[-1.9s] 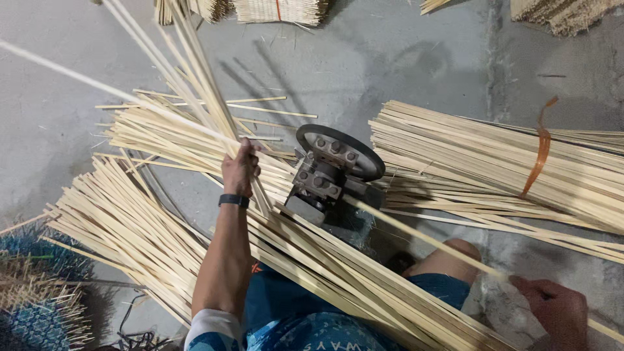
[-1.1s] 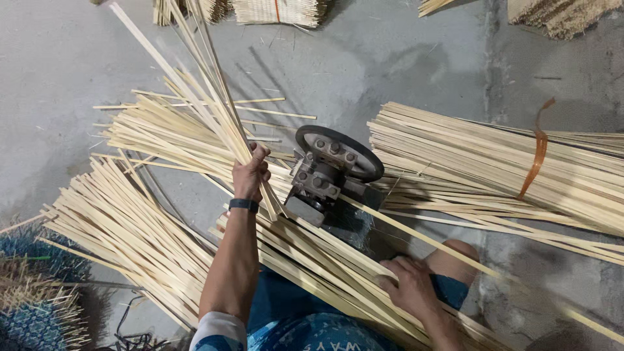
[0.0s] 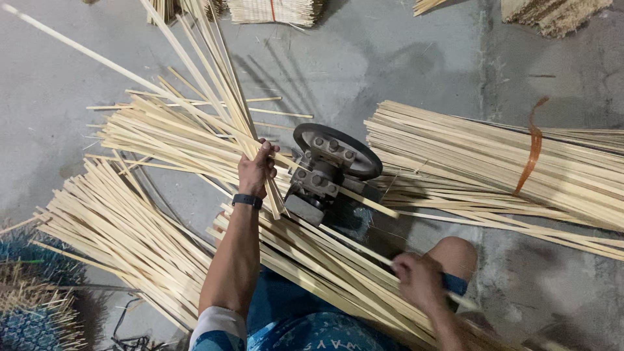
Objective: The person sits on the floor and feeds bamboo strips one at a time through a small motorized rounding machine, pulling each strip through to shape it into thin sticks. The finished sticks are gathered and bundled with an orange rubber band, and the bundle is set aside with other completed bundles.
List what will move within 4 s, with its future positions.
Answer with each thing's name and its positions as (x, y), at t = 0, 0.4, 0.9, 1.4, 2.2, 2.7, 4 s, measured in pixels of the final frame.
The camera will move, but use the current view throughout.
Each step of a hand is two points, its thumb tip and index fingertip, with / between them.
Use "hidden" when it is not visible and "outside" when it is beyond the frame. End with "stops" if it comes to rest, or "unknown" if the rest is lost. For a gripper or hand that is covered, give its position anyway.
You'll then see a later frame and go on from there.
thick bunch of bamboo strips: (229, 109) (216, 100) (211, 122) (240, 107) (201, 117) (226, 119) (217, 117)
bamboo strip: (210, 119) (176, 107) hidden hidden hidden hidden hidden
bamboo strip: (434, 285) (482, 276) (444, 242) (266, 155) hidden hidden hidden
bamboo strip: hidden hidden hidden (414, 282) (482, 261) (425, 235) hidden
bamboo strip: hidden hidden hidden hidden hidden (417, 280) (423, 221)
left hand: (267, 143)/(265, 142) (248, 134)/(249, 139) (251, 146)/(247, 148) (270, 139)/(269, 138) (225, 138)/(231, 144) (266, 148)/(263, 146) (258, 143)/(256, 143)
right hand: (398, 268)/(397, 266) (503, 280)/(507, 280) (437, 253)/(441, 241) (388, 272)/(393, 268) (508, 281)/(511, 275) (373, 257)/(376, 247) (355, 263)/(357, 253)

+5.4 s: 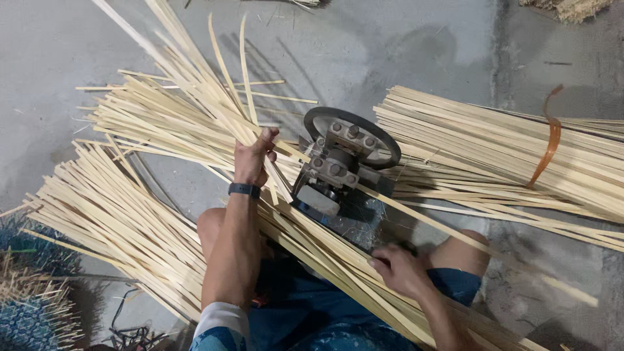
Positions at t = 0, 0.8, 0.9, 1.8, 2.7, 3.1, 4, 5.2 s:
thick bunch of bamboo strips: (216, 102) (218, 95) (210, 94) (226, 102) (221, 99) (198, 103) (218, 104) (227, 97)
bamboo strip: hidden (462, 265) (484, 267) (438, 226) (169, 91) hidden hidden hidden
bamboo strip: hidden hidden hidden hidden (497, 257) (456, 236) (177, 98) hidden
bamboo strip: hidden hidden hidden hidden hidden hidden (488, 269) (443, 225)
left hand: (267, 130)/(264, 128) (253, 123)/(255, 125) (241, 119)/(247, 124) (270, 134)/(259, 126) (255, 125)/(257, 125) (237, 123)/(241, 127) (249, 122)/(251, 123) (272, 134)/(267, 129)
right hand: (372, 262)/(374, 259) (452, 264)/(455, 258) (494, 269)/(498, 266) (422, 243)/(426, 236) (504, 268)/(507, 260) (396, 245)/(400, 232) (504, 274)/(512, 272) (397, 257)/(396, 249)

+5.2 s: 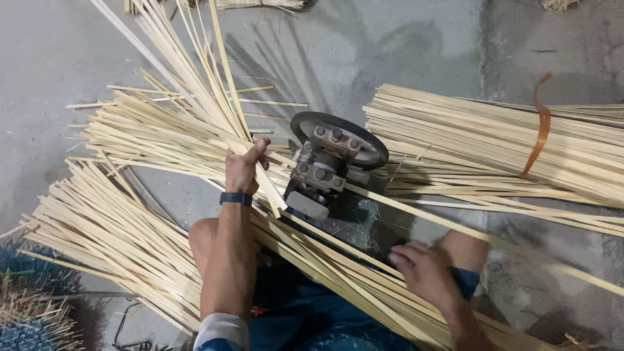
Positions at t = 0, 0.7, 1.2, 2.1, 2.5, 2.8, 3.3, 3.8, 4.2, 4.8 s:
thick bunch of bamboo strips: (215, 107) (214, 111) (196, 123) (219, 108) (203, 110) (189, 120) (218, 109) (217, 104) (191, 111) (217, 104)
bamboo strip: (439, 221) (142, 96) hidden hidden hidden hidden hidden hidden hidden hidden
bamboo strip: hidden (484, 267) (494, 247) (238, 134) (150, 115) hidden hidden hidden hidden hidden
bamboo strip: hidden hidden hidden (429, 274) (499, 259) (495, 248) (335, 178) (145, 90) hidden hidden
bamboo strip: hidden hidden hidden hidden hidden hidden (409, 277) (489, 265) (487, 246) (279, 155)
left hand: (262, 141)/(257, 137) (255, 133)/(258, 135) (232, 133)/(235, 138) (263, 137)/(260, 133) (234, 130)/(236, 131) (227, 130)/(230, 137) (261, 137)/(258, 135) (258, 137)/(251, 131) (234, 130)/(238, 135) (264, 140)/(253, 131)
right hand: (395, 256)/(394, 248) (515, 273)/(516, 272) (543, 265)/(545, 266) (417, 268)/(413, 264) (541, 268)/(540, 267) (511, 254)/(512, 251) (393, 273)/(394, 268) (520, 273)/(522, 271) (509, 259)/(504, 250) (383, 267)/(383, 264)

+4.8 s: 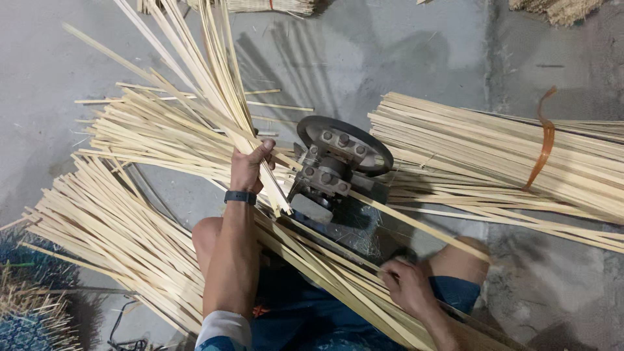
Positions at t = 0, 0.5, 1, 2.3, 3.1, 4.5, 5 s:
thick bunch of bamboo strips: (224, 105) (214, 112) (193, 118) (199, 116) (224, 112) stops
bamboo strip: (283, 158) (149, 94) hidden hidden hidden hidden hidden
bamboo strip: (405, 281) (499, 264) (443, 232) hidden hidden hidden hidden
bamboo strip: hidden hidden hidden (455, 241) (174, 93) hidden hidden
bamboo strip: hidden hidden hidden hidden (434, 286) (439, 233) (228, 120)
left hand: (269, 142)/(258, 133) (257, 139)/(249, 131) (232, 132)/(234, 135) (243, 139)/(241, 136) (262, 138)/(258, 133) (268, 144)/(264, 136) (272, 140)/(265, 132)
right hand: (382, 274)/(382, 271) (525, 281)/(525, 273) (433, 261)/(432, 249) (459, 254)/(462, 242) (423, 275)/(420, 269) (387, 260)/(387, 246) (395, 271)/(395, 266)

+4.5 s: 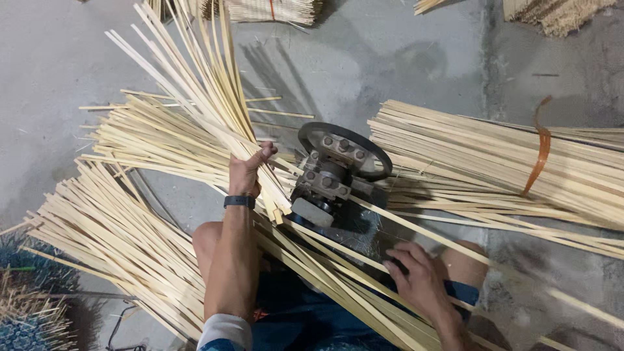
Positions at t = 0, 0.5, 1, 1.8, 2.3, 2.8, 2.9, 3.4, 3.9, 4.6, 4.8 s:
thick bunch of bamboo strips: (224, 117) (224, 117) (187, 137) (125, 244) stops
bamboo strip: (439, 239) (231, 126) hidden hidden hidden hidden hidden hidden hidden hidden hidden
bamboo strip: (409, 280) (414, 283) (409, 271) (412, 266) (481, 273) (478, 267) (457, 252) (287, 164) (150, 108) (227, 104) (233, 95)
bamboo strip: hidden hidden hidden hidden hidden hidden hidden (405, 284) (472, 282) (454, 249) (402, 227)
left hand: (269, 149)/(265, 142) (273, 146)/(267, 138) (214, 136)/(218, 133) (217, 261)/(194, 251) unknown
right hand: (387, 266)/(387, 251) (395, 277)/(395, 272) (403, 267)/(404, 262) (391, 253)/(390, 247) (490, 270)/(494, 266) (453, 256)/(454, 248) (426, 254)/(427, 237) (387, 275)/(388, 272) (466, 283)/(466, 283) (424, 261)/(433, 246) (380, 280)/(383, 270)

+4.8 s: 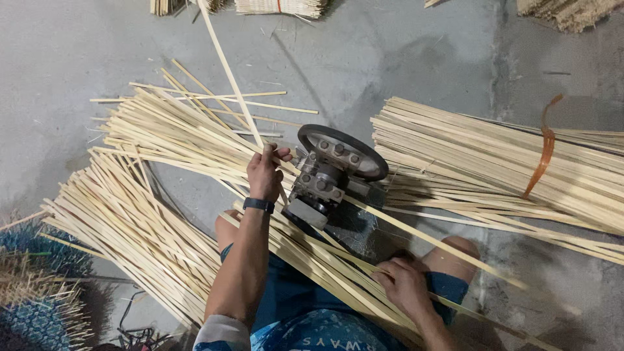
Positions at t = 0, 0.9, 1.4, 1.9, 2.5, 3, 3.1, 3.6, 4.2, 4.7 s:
small bunch of bamboo strips: hidden (196, 111) (226, 110) (218, 103) (221, 104) (225, 104) (223, 103) (192, 111) (234, 102) (226, 101)
bamboo strip: (409, 285) (468, 259) (296, 167) (150, 95) hidden hidden hidden hidden hidden hidden
bamboo strip: hidden hidden (404, 284) (491, 276) (359, 205) (178, 105) (149, 89) hidden hidden hidden
bamboo strip: hidden hidden hidden hidden (389, 289) (478, 283) (495, 278) (436, 239) (200, 109) (201, 129)
left hand: (267, 145)/(275, 147) (216, 140)/(232, 136) (254, 142)/(264, 145) (245, 136)/(253, 138) (256, 140)/(260, 146) (254, 139)/(262, 142) (251, 138)/(258, 141) (230, 139)/(236, 142) (265, 139)/(269, 147) (257, 139)/(260, 144)
right hand: (377, 276)/(380, 266) (434, 262)/(439, 254) (383, 275)/(384, 272) (498, 286)/(499, 278) (363, 278)/(366, 276) (485, 286)/(486, 282) (502, 282)/(505, 282) (386, 261)/(389, 250) (377, 283)/(380, 273) (419, 273)/(420, 268)

